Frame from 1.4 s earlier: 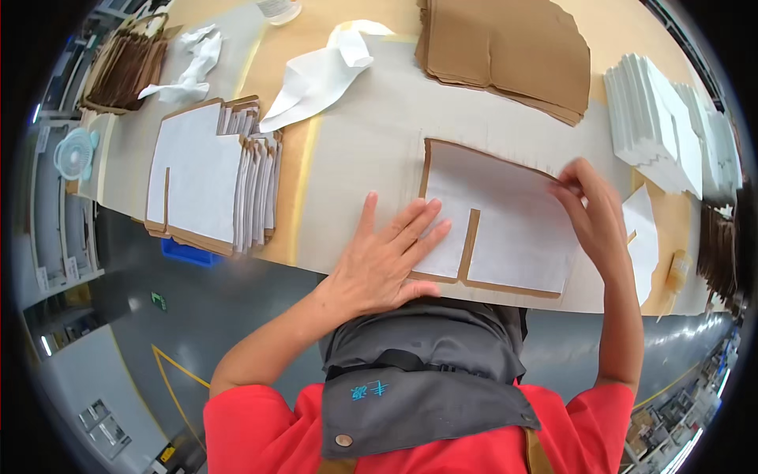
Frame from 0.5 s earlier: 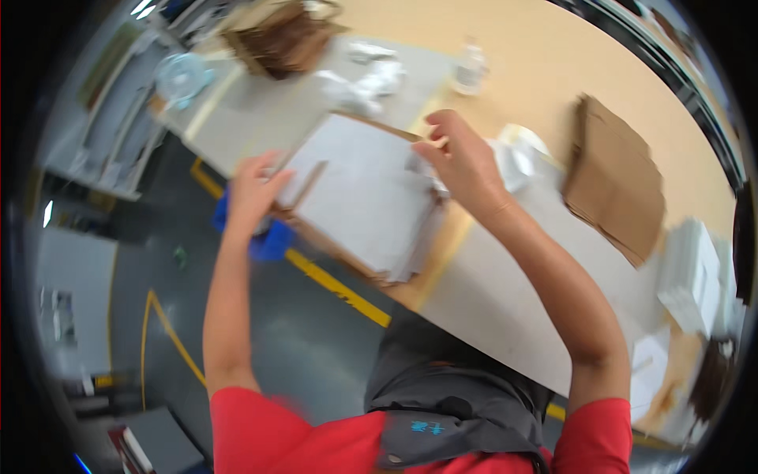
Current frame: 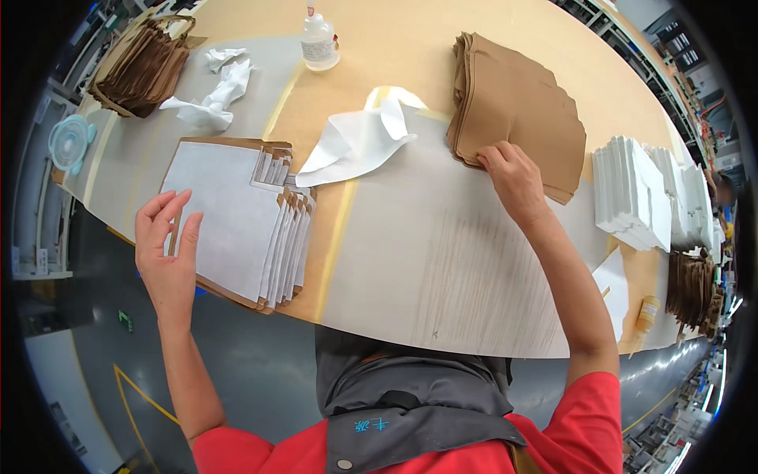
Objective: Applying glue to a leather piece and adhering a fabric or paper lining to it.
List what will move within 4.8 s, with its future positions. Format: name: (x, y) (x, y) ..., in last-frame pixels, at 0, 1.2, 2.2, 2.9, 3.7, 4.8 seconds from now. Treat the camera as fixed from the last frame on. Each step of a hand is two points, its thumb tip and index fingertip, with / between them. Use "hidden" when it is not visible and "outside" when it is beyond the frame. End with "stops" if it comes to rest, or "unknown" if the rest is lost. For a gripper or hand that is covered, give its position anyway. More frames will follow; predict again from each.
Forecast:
brown leather piece: (519, 116) (632, 176) (554, 290) (515, 282) (496, 262) (490, 258)
amber glue squeeze bottle: (647, 315) (647, 315) hidden (673, 328) (547, 277) (551, 298)
left hand: (194, 217)/(186, 193) (589, 181)/(591, 165) (475, 284)/(495, 240) (472, 355)/(492, 307) (450, 298)/(455, 264) (449, 300)/(456, 267)
right hand: (489, 161)/(488, 159) (602, 185)/(603, 163) (627, 287)/(648, 280) (677, 332)/(667, 302) (514, 321)/(569, 246) (506, 327)/(569, 279)

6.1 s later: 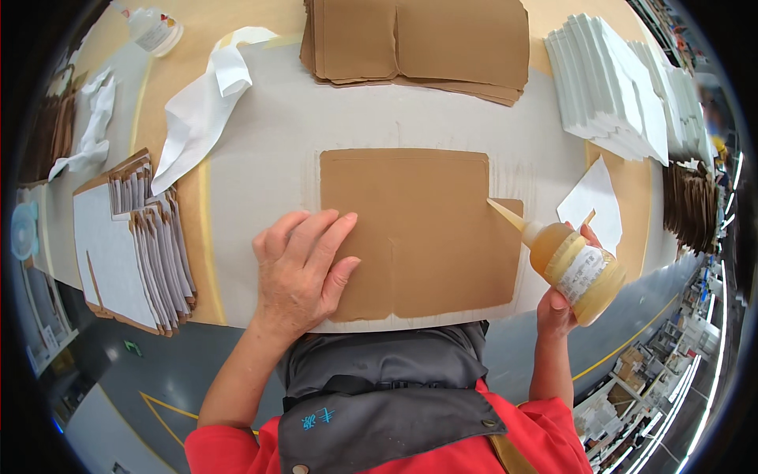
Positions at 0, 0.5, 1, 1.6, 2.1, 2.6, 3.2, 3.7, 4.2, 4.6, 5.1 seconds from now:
amber glue squeeze bottle: (574, 269) (592, 274) (582, 316) (564, 341) (527, 343) (556, 291) (511, 305) (519, 325) (521, 369) (610, 302) (524, 257)
left hand: (352, 259)/(348, 219) (346, 257)/(343, 217) (339, 249)/(339, 209) (336, 247)/(339, 207) (341, 247)/(344, 208) (338, 243)/(336, 203) (339, 244)/(338, 205) (337, 239)/(335, 205) (332, 236)/(335, 203) (302, 246)/(300, 215) (306, 247)/(302, 218)
right hand: (551, 305)/(598, 240) (579, 300)/(615, 252) (569, 346)/(606, 293) (551, 371)/(586, 314) (509, 384)/(550, 313) (566, 342)/(554, 255) (446, 352)/(532, 271) (474, 381)/(545, 295) (473, 417)/(549, 357) (625, 345)/(614, 276) (533, 301)/(548, 218)

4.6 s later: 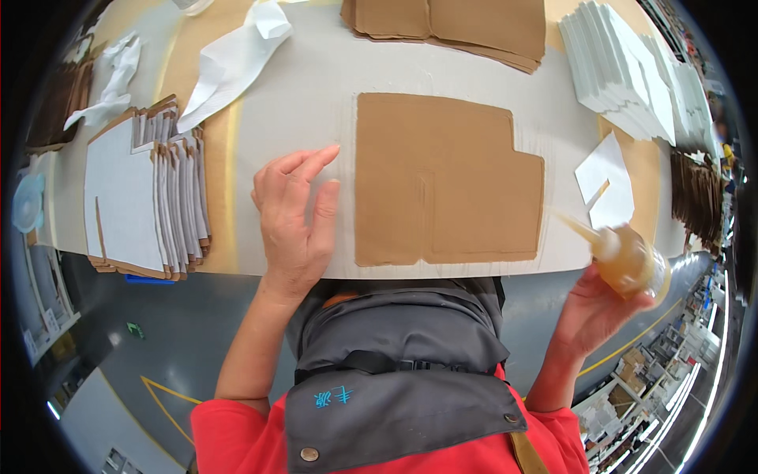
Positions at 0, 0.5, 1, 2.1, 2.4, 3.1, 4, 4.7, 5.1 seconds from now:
amber glue squeeze bottle: (629, 263) (551, 208) (542, 258) (512, 95) (516, 125) (505, 220) (656, 198) stops
white slotted lining sheet: (608, 187) (608, 187) (608, 187) (608, 187) (608, 187) (608, 187) (592, 197) (611, 216) (654, 220)
left hand: (332, 186)/(333, 153) (336, 188)/(335, 155) (337, 183)/(335, 152) (342, 194)/(319, 196) (339, 187)/(316, 194) (334, 179)/(314, 189) (275, 179)/(284, 163) (617, 198)/(623, 185) (683, 232)/(692, 207)
right hand: (648, 303)/(630, 240) (564, 242)/(569, 174) (551, 296)/(551, 216) (536, 107)/(509, 83) (540, 135)/(514, 106) (541, 240)/(504, 182) (610, 145)/(616, 137) (653, 202)/(660, 180) (610, 206)/(612, 177)

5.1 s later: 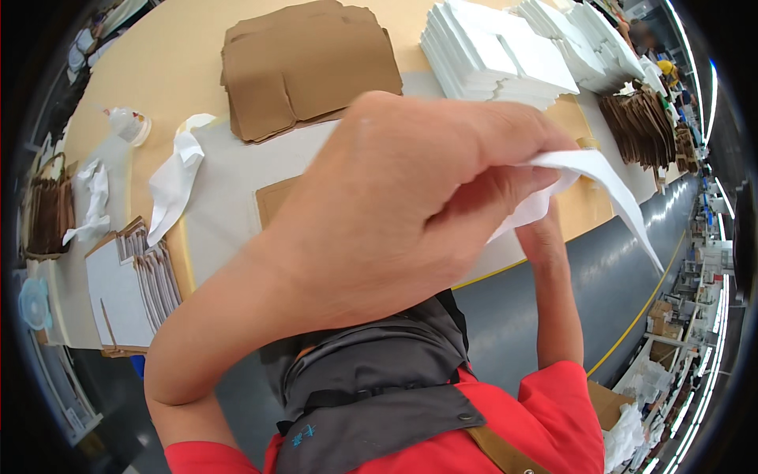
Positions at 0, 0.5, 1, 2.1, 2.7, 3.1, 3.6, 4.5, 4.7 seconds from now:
white slotted lining sheet: (568, 178) (343, 257) (350, 241) (351, 239) stops
left hand: (517, 180)/(534, 145) (270, 268)/(275, 248) (285, 250)/(283, 227) (290, 244)/(283, 223) (297, 247)/(283, 212) (304, 253)/(294, 226) (305, 259)/(290, 227) (312, 280)/(277, 226) (312, 285)/(275, 227)
right hand: (523, 188)/(521, 159) (433, 255)/(426, 239) (428, 226)/(424, 204) (424, 219)/(423, 201) (429, 218)/(426, 199) (431, 215)/(428, 199) (430, 216)/(428, 199) (426, 222)/(427, 201) (425, 223)/(426, 199)

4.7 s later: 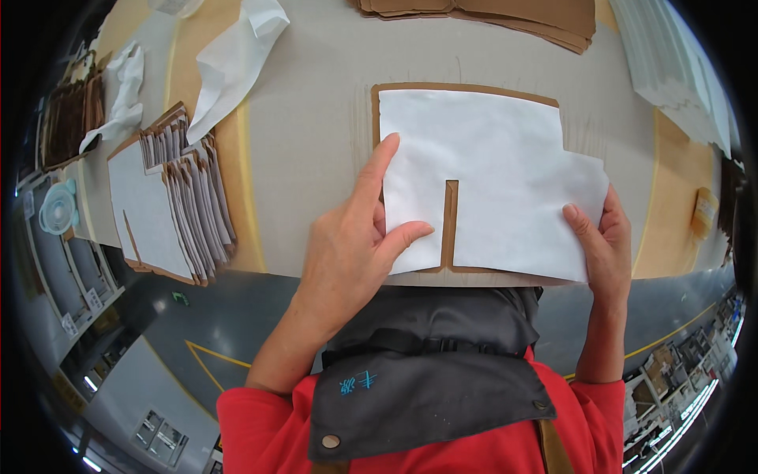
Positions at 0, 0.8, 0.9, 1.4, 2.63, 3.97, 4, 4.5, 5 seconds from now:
white slotted lining sheet: (486, 184) (488, 182) (486, 181) (492, 174) (486, 165) (480, 178) stops
left hand: (417, 230)/(387, 141) (398, 237)/(379, 156) (409, 225)/(412, 162) (484, 254)/(522, 235) (539, 214)/(576, 187) (441, 178)/(430, 107) (420, 179)/(416, 108) (340, 250)/(389, 238) (331, 247)/(369, 212)
right hand: (568, 205)/(572, 172) (564, 213)/(576, 180) (570, 214)/(582, 185) (564, 234)/(583, 206) (569, 224)/(592, 189) (503, 211)/(528, 113) (504, 213)/(531, 110) (414, 293)/(383, 202) (451, 312)/(425, 215)

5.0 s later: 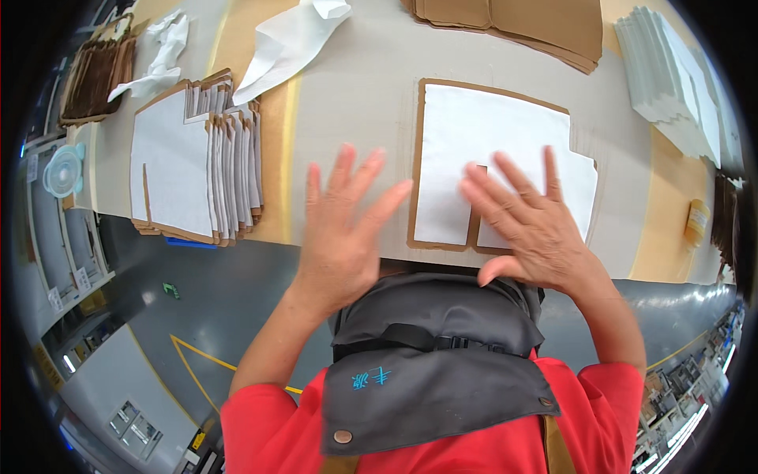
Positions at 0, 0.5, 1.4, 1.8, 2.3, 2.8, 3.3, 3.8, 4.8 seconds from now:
white slotted lining sheet: (502, 164) (502, 164) (502, 164) (502, 164) (505, 168) (504, 167) (509, 178) (510, 186) (650, 307)
white slotted lining sheet: hidden hidden hidden hidden hidden hidden (479, 104) (502, 117) (509, 175)
left hand: (362, 223)/(406, 190) (443, 200)/(460, 146) unknown
right hand: (474, 294)/(456, 199) (483, 253)/(506, 158) (484, 287)/(500, 193) (491, 289)/(501, 198) (480, 114)/(482, 102) (485, 110)/(479, 103) (495, 132)/(489, 122) (540, 169)/(535, 152) (702, 286)/(704, 275)

